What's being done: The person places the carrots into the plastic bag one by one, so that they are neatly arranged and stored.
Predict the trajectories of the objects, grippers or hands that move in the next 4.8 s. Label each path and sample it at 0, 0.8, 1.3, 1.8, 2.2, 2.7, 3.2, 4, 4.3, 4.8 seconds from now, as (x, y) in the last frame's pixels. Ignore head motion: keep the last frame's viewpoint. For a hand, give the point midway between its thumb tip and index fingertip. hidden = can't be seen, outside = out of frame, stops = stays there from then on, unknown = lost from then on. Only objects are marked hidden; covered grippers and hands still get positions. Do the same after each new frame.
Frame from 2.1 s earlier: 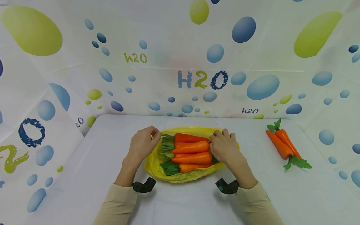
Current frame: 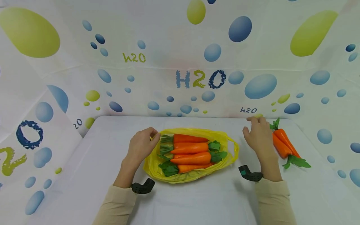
orange carrot with green leaves: (280, 146) (280, 146) (280, 146) (280, 146) (280, 146) (279, 143) (278, 144) (274, 139) (272, 137) (268, 133)
right hand: (243, 124) (263, 124) (268, 127) (198, 134) (195, 136) stops

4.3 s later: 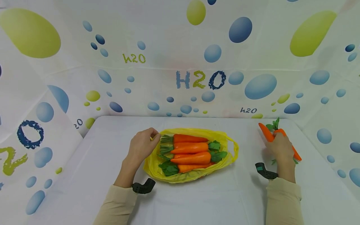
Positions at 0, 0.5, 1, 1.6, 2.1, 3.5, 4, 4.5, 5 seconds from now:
orange carrot with green leaves: (272, 138) (268, 135) (264, 132) (259, 134) hidden (257, 133) (255, 134) (254, 134) (252, 135)

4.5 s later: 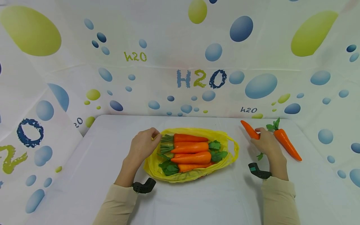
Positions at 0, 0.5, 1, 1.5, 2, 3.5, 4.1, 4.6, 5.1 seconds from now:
orange carrot with green leaves: (254, 134) (252, 134) (250, 132) (249, 131) (248, 123) (230, 118) (223, 120) (217, 121) (204, 127)

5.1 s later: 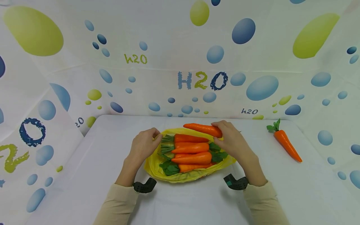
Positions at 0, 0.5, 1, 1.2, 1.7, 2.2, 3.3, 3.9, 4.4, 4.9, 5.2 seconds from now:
orange carrot with green leaves: (204, 129) (197, 136) (195, 138) (194, 138) stops
right hand: (209, 132) (202, 137) (203, 138) (203, 138) (201, 137) (199, 140) (203, 141) (209, 132) (224, 124) (229, 123) (232, 122)

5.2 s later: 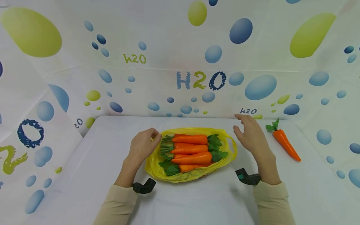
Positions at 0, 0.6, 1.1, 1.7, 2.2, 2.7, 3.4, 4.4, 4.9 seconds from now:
right hand: (231, 121) (231, 123) (226, 127) (225, 127) (234, 123) (237, 123) (243, 123) (266, 126) (272, 132)

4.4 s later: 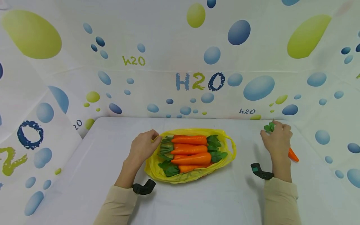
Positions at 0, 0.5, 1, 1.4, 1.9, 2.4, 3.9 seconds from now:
orange carrot with green leaves: (284, 145) (284, 145) (284, 145) (284, 145) (283, 145) (280, 145) (271, 140)
right hand: (265, 126) (271, 132) (274, 139) (275, 141) (274, 144) (275, 146) (267, 142)

